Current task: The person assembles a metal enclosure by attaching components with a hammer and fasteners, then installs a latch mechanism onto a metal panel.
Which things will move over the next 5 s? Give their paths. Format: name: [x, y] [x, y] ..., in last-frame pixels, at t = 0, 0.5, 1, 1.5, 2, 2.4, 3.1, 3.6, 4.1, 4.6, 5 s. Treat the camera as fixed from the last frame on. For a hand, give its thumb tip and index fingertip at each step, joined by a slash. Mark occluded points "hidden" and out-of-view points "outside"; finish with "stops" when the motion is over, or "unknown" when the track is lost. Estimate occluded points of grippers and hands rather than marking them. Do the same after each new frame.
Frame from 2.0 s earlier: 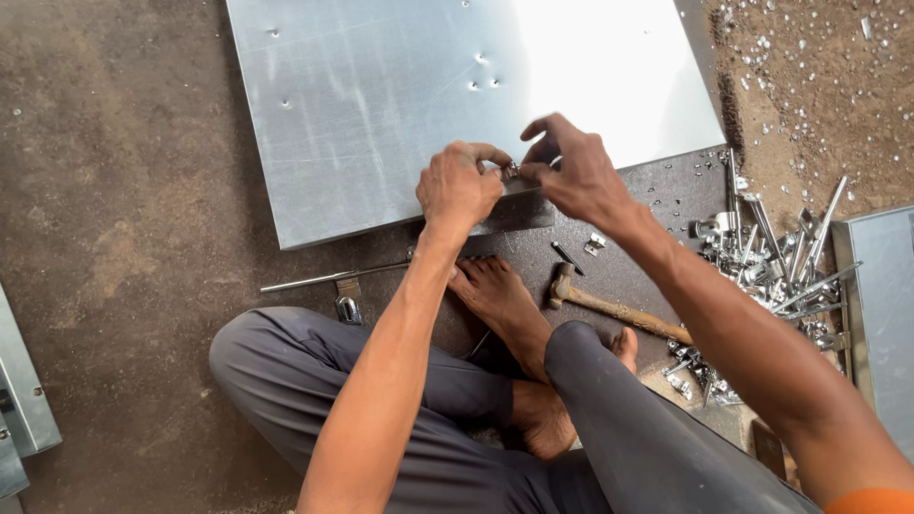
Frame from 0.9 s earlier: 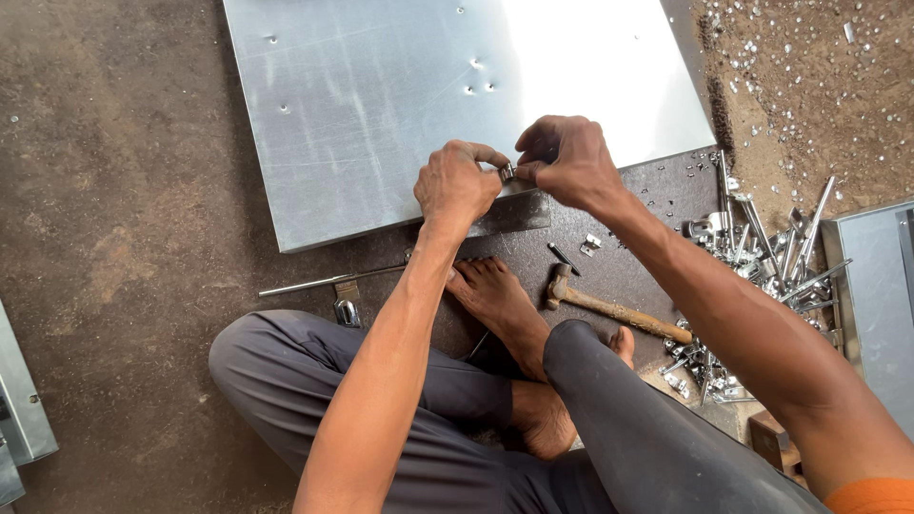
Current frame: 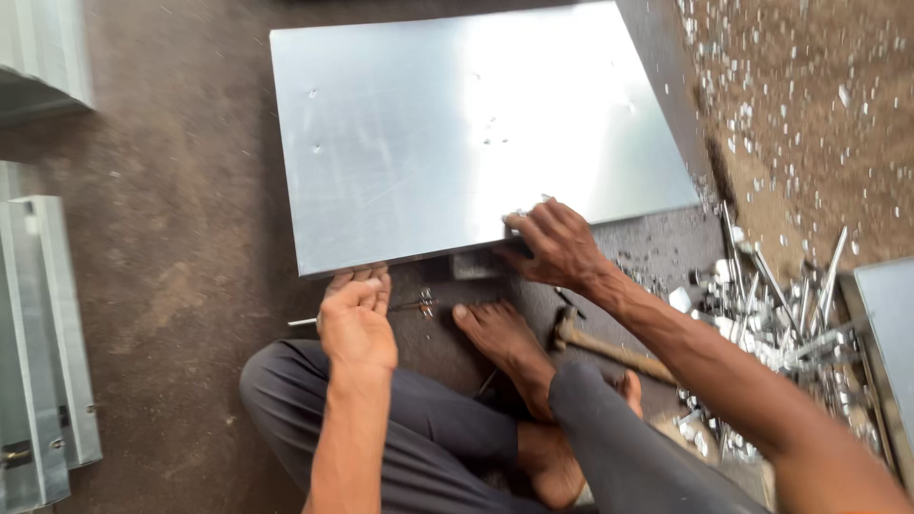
galvanized sheet-metal tray panel: [476, 131] [643, 33] [495, 177] [495, 147] [478, 94] [451, 144] [451, 138] [449, 141] [450, 145] stops
wooden-handled hammer: [611, 351] [611, 351] [611, 351] [611, 351] [611, 351] [611, 351] [611, 351] [630, 341] [645, 340] [550, 268] [699, 218]
rectangular steel anvil block: [483, 264] [483, 264] [483, 264] [483, 264] [509, 223] hidden hidden hidden hidden hidden hidden
left hand: [368, 278]/[355, 251] [567, 296]/[611, 287] [473, 300]/[481, 281] [519, 231]/[523, 233] [480, 142]/[481, 151] [486, 251]/[478, 254] [478, 252]/[473, 248] [473, 251]/[469, 245] [484, 257]/[466, 233] [478, 251]/[472, 241] [473, 255]/[467, 244]
right hand: [504, 253]/[512, 225] [766, 133]/[773, 115] [590, 260]/[565, 262] [575, 283]/[559, 262] [490, 189]/[526, 175] [579, 229]/[579, 235] [579, 253]/[585, 252] [651, 363]/[660, 347] [518, 272]/[523, 243] [592, 304]/[593, 318] [575, 282]/[571, 303]

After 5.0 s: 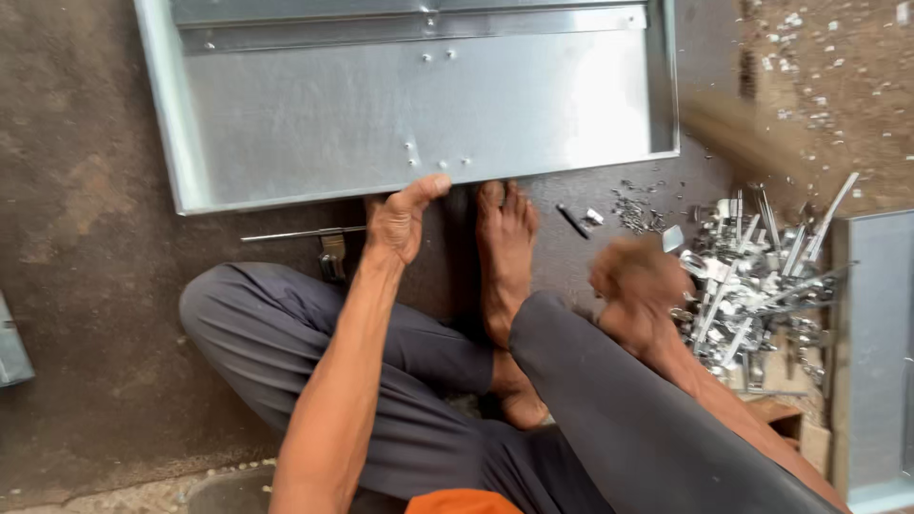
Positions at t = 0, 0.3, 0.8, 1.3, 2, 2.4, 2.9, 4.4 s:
galvanized sheet-metal tray panel: [411, 46] [409, 42] [439, 33] [479, 2] [498, 15] [496, 33] [497, 28] [536, 6]
wooden-handled hammer: [707, 164] [622, 160] [592, 54] [669, 73] [590, 187] [554, 178] [786, 346] [649, 264]
small square steel latch staple: [591, 218] [591, 218] [591, 218] [591, 218] [591, 218] [591, 218] [591, 218] [580, 185]
left hand: [438, 185]/[433, 170] [434, 190]/[423, 165] [399, 162]/[420, 169] [472, 160]/[467, 167] [460, 171]/[427, 134] [461, 178]/[432, 141] [452, 182]/[423, 147] [586, 193]/[578, 171]
right hand: [549, 233]/[542, 252] [494, 203]/[500, 216] [555, 177]/[585, 156] [600, 157]/[616, 164] [596, 250]/[590, 256] [576, 235]/[578, 244] [584, 265]/[594, 273] [686, 165]/[685, 164]

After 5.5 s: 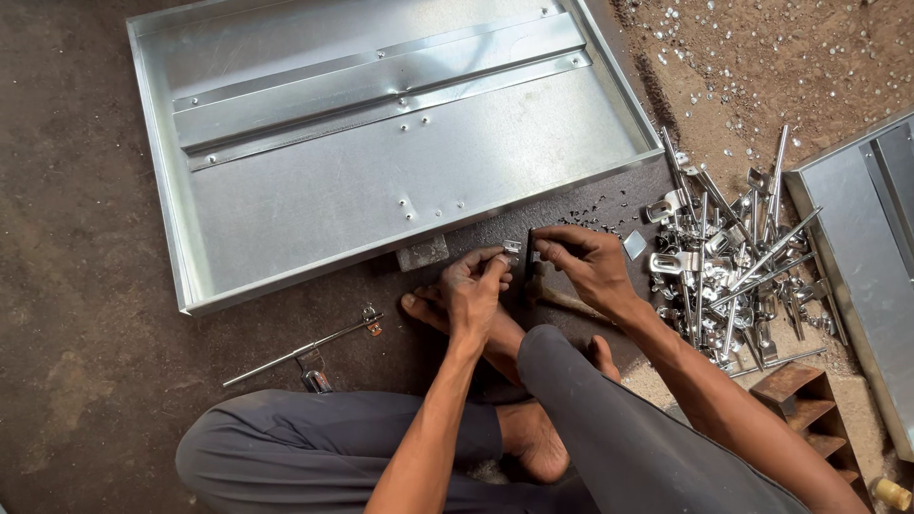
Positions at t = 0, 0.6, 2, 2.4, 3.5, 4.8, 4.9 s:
galvanized sheet-metal tray panel: [388, 126] [388, 126] [346, 15] [479, 153] [379, 142] [369, 159] [373, 153]
wooden-handled hammer: [574, 303] [574, 303] [574, 303] [574, 303] [574, 303] [474, 279] [461, 271]
small square steel latch staple: [511, 250] [510, 266] outside hidden hidden hidden hidden
right hand: [546, 249]/[538, 235] [522, 269]/[517, 252] outside [573, 182]/[544, 198] [505, 244]/[523, 245] [536, 323]/[530, 316] [518, 318]/[520, 318]

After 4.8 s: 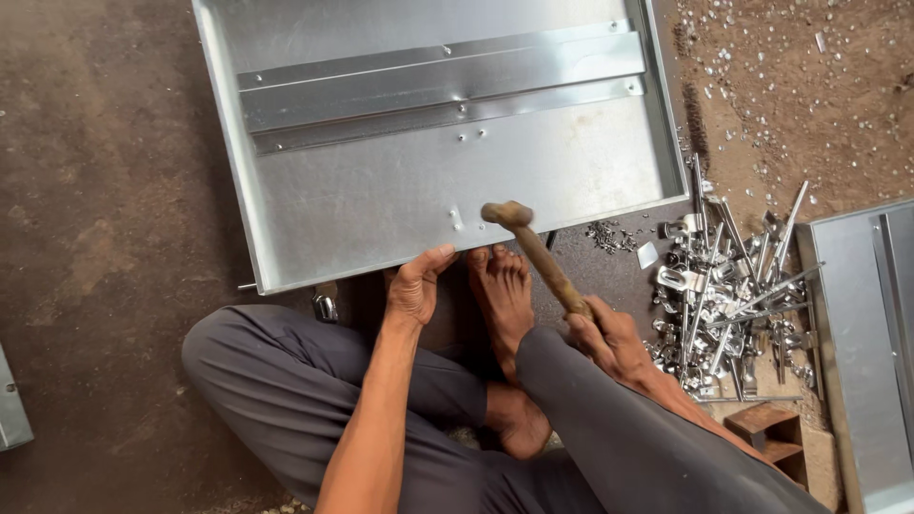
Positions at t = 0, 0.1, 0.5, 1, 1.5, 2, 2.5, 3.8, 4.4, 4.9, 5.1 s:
galvanized sheet-metal tray panel: [443, 120] [448, 115] [450, 111] [453, 117] [456, 122] [520, 45] [498, 87] [463, 100] [481, 113] [491, 97] [501, 79]
wooden-handled hammer: [544, 264] [533, 253] [528, 244] [584, 250] [580, 306] [716, 291] [716, 291] [537, 241] [586, 231] [608, 285] [593, 267]
rectangular steel anvil block: hidden hidden hidden hidden hidden [486, 170] hidden [469, 248] stops
short black metal punch: [551, 240] [551, 240] [551, 240] [551, 240] [551, 240] [576, 156] hidden hidden hidden [691, 36] [691, 36]
left hand: [447, 249]/[441, 233] [444, 249]/[436, 231] [445, 247]/[440, 230] [446, 251]/[440, 230] [445, 238]/[446, 233] [473, 129]/[470, 139] [467, 196]/[461, 201] [348, 204]/[316, 213] [356, 210]/[312, 223] [364, 203]/[298, 199] [402, 254]/[411, 165]
right hand: [576, 319]/[568, 311] [559, 311]/[557, 311] [549, 286]/[559, 300] [565, 301]/[563, 306] [601, 334]/[604, 323] [456, 177]/[473, 141] [490, 213]/[509, 176] [568, 295]/[566, 313] [569, 307]/[568, 317] [620, 335]/[631, 336] [615, 325]/[616, 308]

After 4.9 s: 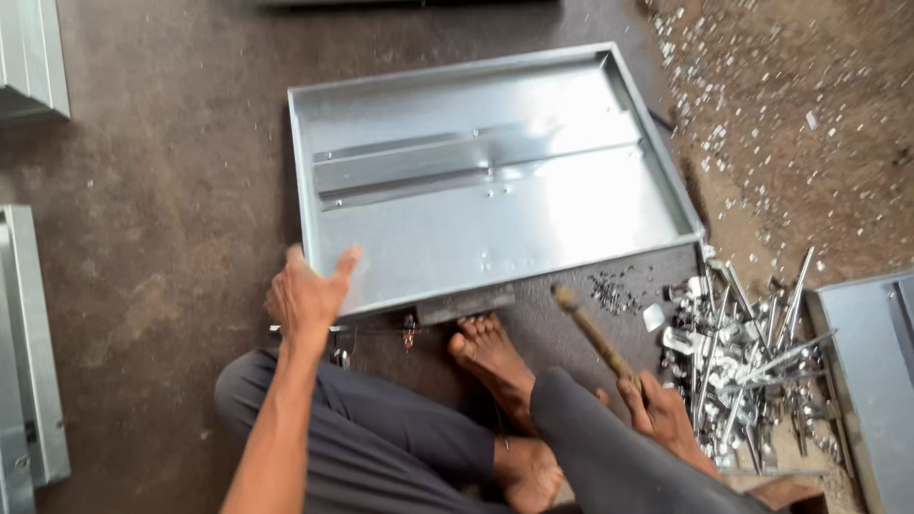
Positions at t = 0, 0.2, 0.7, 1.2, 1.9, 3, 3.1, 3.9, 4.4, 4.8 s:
galvanized sheet-metal tray panel: [483, 176] [489, 162] [537, 68] [476, 190] [506, 182] [475, 210] stops
wooden-handled hammer: [600, 343] [586, 326] [584, 285] [620, 356] stops
sliding latch bolt with hasp: [341, 331] [341, 331] [341, 331] [341, 331] [307, 306] [372, 219] [427, 203] [451, 201] [451, 203] [431, 207]
small steel bolt guide bracket: hidden hidden hidden [342, 60] [389, 165] [382, 202] stops
small square steel latch staple: hidden hidden outside [359, 95] [405, 192] hidden hidden [399, 236] stops
left hand: [371, 265]/[313, 262] [403, 311]/[412, 233] [526, 41]/outside [344, 217]/[351, 221] [359, 291]/[368, 270] [411, 210]/[413, 200] [479, 201]/[481, 195] [515, 206]/[517, 203] [511, 204]/[512, 202] [479, 202]/[475, 199]
right hand: [614, 392]/[625, 393] [610, 383]/[611, 366] [573, 274]/[580, 260] [647, 304]/[617, 271] [590, 326]/[581, 337] [645, 224]/[646, 215] [643, 229]/[645, 221] [652, 220]/[641, 217] [642, 228]/[628, 224] [633, 235]/[631, 230]

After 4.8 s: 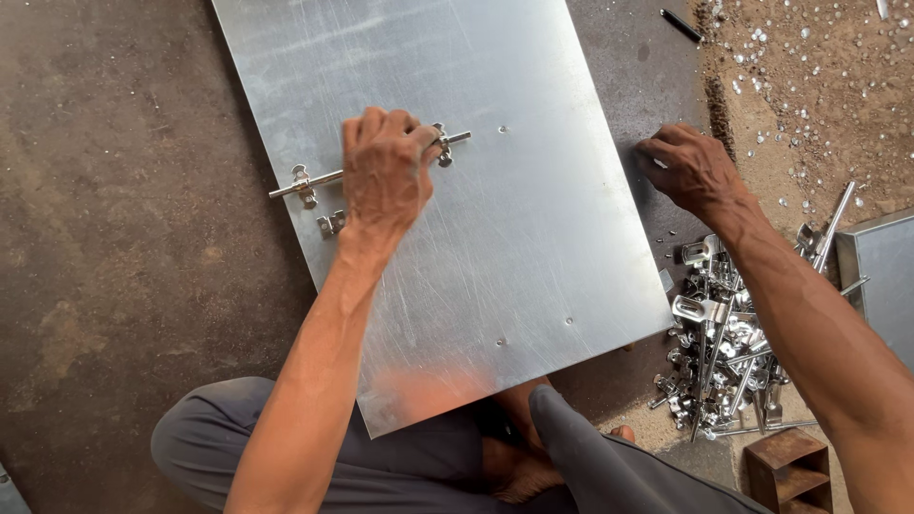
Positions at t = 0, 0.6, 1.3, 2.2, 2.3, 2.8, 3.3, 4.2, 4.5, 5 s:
galvanized sheet-metal tray panel: [440, 174] [440, 174] [440, 174] [440, 174] [440, 174] [440, 174] [510, 182] [466, 110] [462, 121] [403, 62]
sliding latch bolt with hasp: [371, 166] [356, 174] [355, 177] [355, 172] [356, 172] [363, 171] [471, 20] [533, 294] [540, 281] [468, 216]
small steel bolt guide bracket: [304, 187] [304, 187] [304, 187] [304, 187] [304, 187] [304, 187] [366, 38] hidden hidden hidden
small square steel latch staple: [331, 224] [331, 224] [331, 224] [331, 224] [331, 224] [331, 224] [430, 183] hidden hidden hidden
rectangular steel anvil block: hidden hidden hidden hidden hidden hidden hidden [429, 376] [444, 366] [468, 351]
left hand: [440, 146]/[434, 140] [399, 168]/[394, 160] [404, 165]/[396, 158] [403, 158]/[405, 145] [405, 159]/[405, 146] [315, 222]/[268, 204] [450, 423]/[371, 170] [434, 421]/[456, 411] [449, 245]/[462, 227] [353, 145]/[387, 108]
right hand: [645, 157]/[644, 149] [425, 134]/[429, 133] [414, 137]/[409, 132] [415, 164]/[418, 167] [416, 165]/[420, 167] [418, 164]/[411, 130] [546, 60]/[539, 2] [567, 204]/[501, 187] [567, 224]/[492, 208] [456, 338]/[480, 236]

